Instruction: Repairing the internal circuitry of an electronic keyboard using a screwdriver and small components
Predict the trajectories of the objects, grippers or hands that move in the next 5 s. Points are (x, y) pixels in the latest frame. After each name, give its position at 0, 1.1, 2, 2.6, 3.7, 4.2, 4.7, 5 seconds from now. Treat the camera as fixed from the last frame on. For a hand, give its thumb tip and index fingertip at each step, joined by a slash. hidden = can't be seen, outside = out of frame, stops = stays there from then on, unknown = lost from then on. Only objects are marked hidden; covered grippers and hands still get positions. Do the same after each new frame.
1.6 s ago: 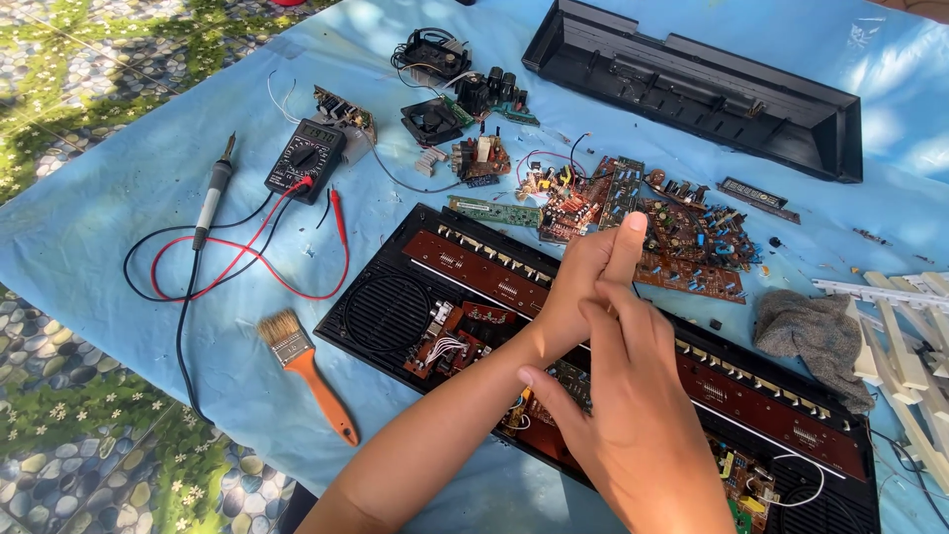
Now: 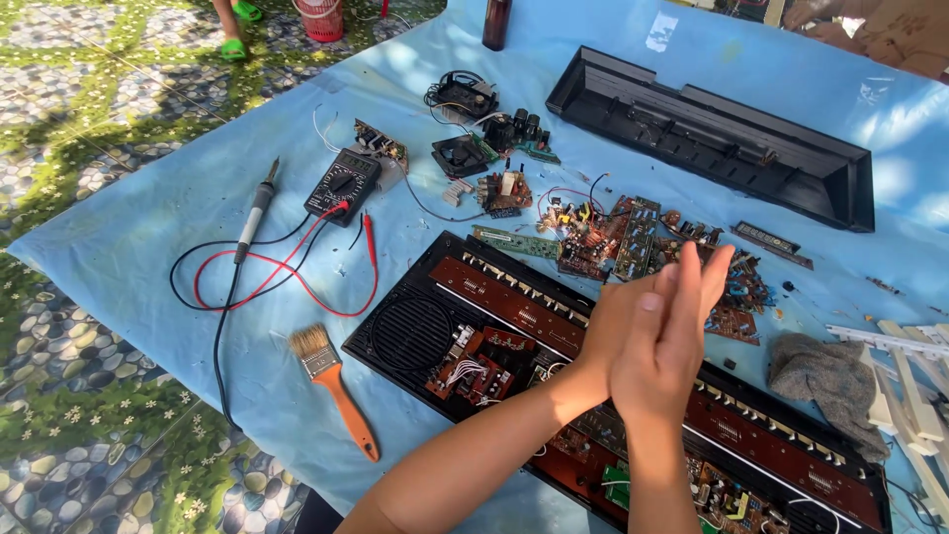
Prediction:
left hand: (691, 299)/(689, 320) (635, 241)/(688, 298) (665, 260)/(694, 299) (662, 260)/(687, 301) (666, 258)/(674, 318) (655, 300)/(651, 305) (647, 301)/(656, 308) (651, 319)/(656, 317)
right hand: (664, 298)/(704, 252) (640, 307)/(634, 290) (648, 313)/(642, 293) (647, 313)/(638, 298) (648, 312)/(638, 295) (648, 308)/(643, 307) (653, 311)/(647, 320) (660, 314)/(649, 322)

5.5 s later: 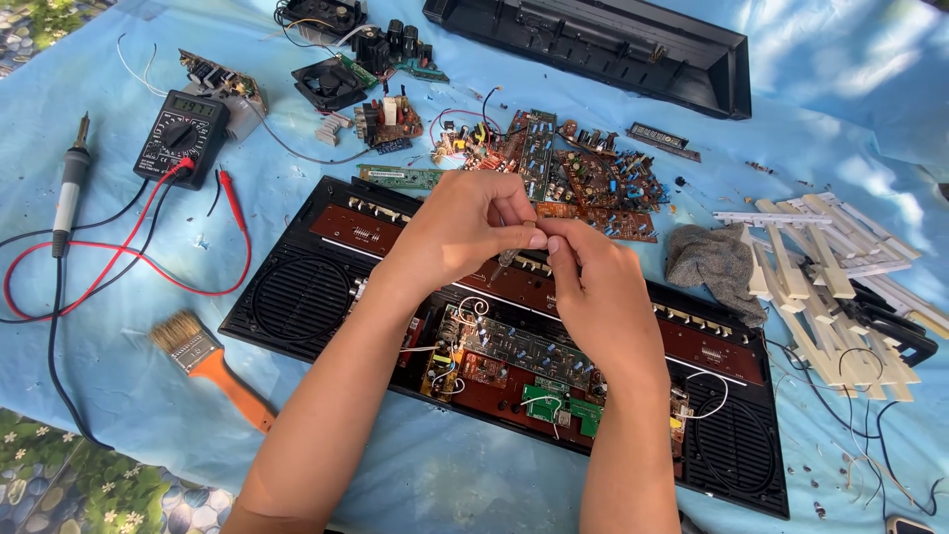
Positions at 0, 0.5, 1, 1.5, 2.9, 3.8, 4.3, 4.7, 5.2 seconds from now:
left hand: (544, 241)/(532, 229) (524, 223)/(528, 220) (537, 239)/(523, 230) (532, 231)/(520, 226) (528, 224)/(528, 221) (532, 225)/(534, 226) (531, 226)/(532, 229) (530, 225)/(532, 227) (547, 238)/(542, 250)
right hand: (558, 241)/(534, 232) (546, 239)/(534, 223) (544, 237)/(541, 217) (544, 240)/(543, 216) (541, 242)/(541, 219) (547, 239)/(544, 215) (543, 238)/(539, 216) stops

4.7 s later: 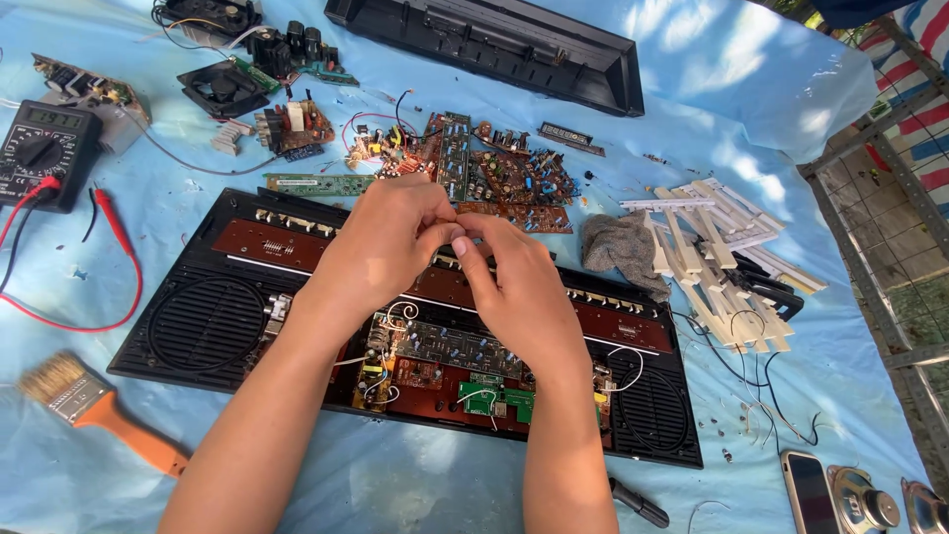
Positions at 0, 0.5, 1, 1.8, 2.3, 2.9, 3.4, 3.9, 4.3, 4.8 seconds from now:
small clear-handled screwdriver with gold cap: (440, 252) hidden hidden (429, 260) (429, 256) (452, 248) (468, 258) (463, 264) stops
left hand: (448, 227)/(449, 228) (466, 238)/(462, 250) (451, 233)/(456, 245) (446, 236)/(460, 244) (437, 240)/(447, 251) (463, 224)/(463, 216) (473, 238)/(474, 233) (469, 237)/(472, 234) (462, 241)/(466, 239) (460, 241)/(463, 241)
right hand: (460, 236)/(454, 219) (465, 237)/(458, 224) (450, 235)/(447, 211) (443, 243)/(453, 206) (445, 245)/(453, 207) (462, 256)/(453, 224) (470, 256)/(469, 255) (468, 256)/(468, 259) (464, 256)/(463, 261) (463, 255)/(460, 259)

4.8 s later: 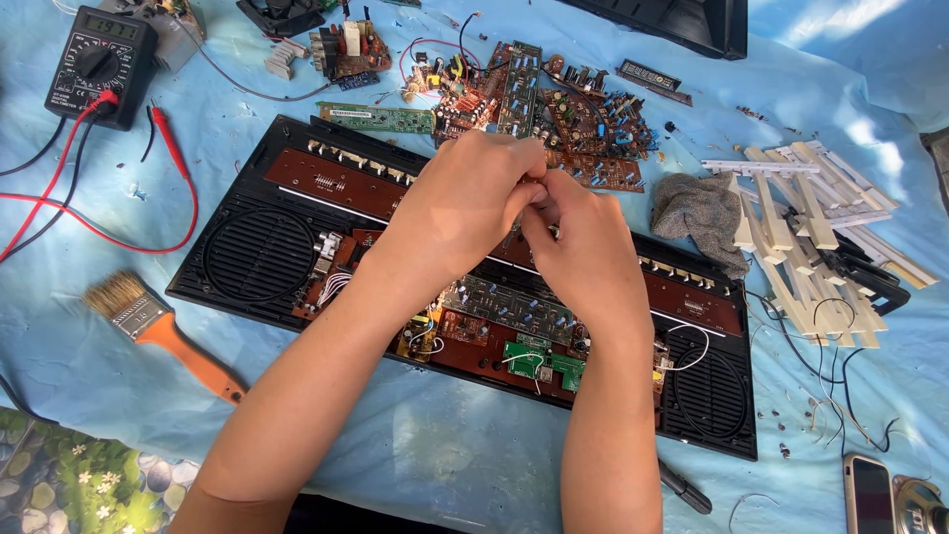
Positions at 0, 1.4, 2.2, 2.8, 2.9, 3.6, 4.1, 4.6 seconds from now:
small clear-handled screwdriver with gold cap: (522, 218) hidden (547, 199) (520, 215) stops
left hand: (527, 190)/(531, 190) (542, 188)/(535, 204) (533, 196)/(531, 212) (455, 225)/(449, 239) (452, 226)/(449, 240) (460, 223)/(455, 230) stops
right hand: (529, 206)/(525, 211) (539, 201)/(550, 199) (535, 199)/(545, 200) (519, 195)/(523, 194) (526, 199)/(531, 197) (516, 195)/(519, 191) (525, 208)/(520, 196) (526, 212)/(520, 202)

